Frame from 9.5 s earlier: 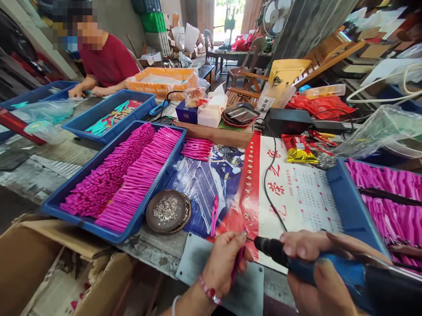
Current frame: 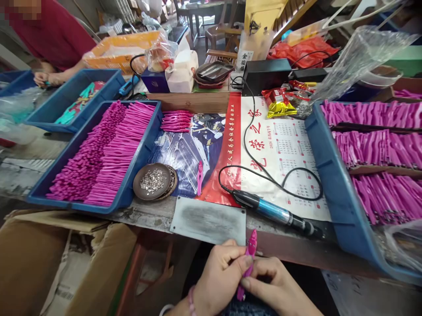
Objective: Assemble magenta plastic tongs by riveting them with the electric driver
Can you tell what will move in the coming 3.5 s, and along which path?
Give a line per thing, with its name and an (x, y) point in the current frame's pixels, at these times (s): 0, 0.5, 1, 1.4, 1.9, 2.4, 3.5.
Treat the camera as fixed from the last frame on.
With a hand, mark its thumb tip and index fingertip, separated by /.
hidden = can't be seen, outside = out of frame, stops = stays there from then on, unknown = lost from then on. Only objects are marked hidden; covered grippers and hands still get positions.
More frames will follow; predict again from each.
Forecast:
blue and black electric driver: (274, 212) (274, 212) (274, 212) (274, 212) (274, 212) (274, 212) (300, 232)
magenta plastic tongs: (249, 262) (245, 268) (243, 264) (242, 269) (239, 260) (237, 258) (245, 247)
left hand: (252, 253)/(242, 276) (250, 262)/(238, 281) (245, 260)/(233, 277) (244, 264)/(237, 283) (245, 253)/(229, 269) (238, 250)/(237, 264) (236, 251)/(248, 241)
right hand: (239, 277)/(250, 295) (236, 287)/(250, 302) (233, 283)/(250, 293) (238, 296)/(255, 300) (236, 276)/(243, 292) (235, 273)/(240, 290) (279, 252)/(271, 222)

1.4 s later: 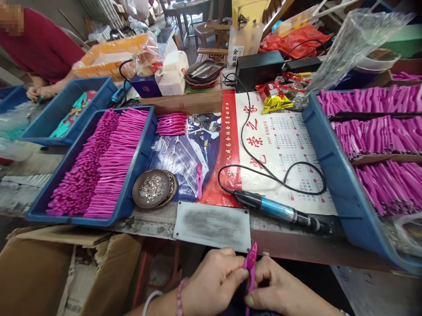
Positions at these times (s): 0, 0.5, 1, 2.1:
blue and black electric driver: (279, 210) (279, 210) (279, 210) (307, 231)
magenta plastic tongs: (250, 274) (246, 265) (243, 263) (251, 251)
left hand: (251, 269)/(245, 289) (251, 257)/(236, 275) (243, 254)/(244, 268) (241, 256)/(253, 245)
right hand: (247, 303)/(265, 305) (243, 282)/(253, 298) (242, 280)/(249, 297) (286, 254)/(275, 222)

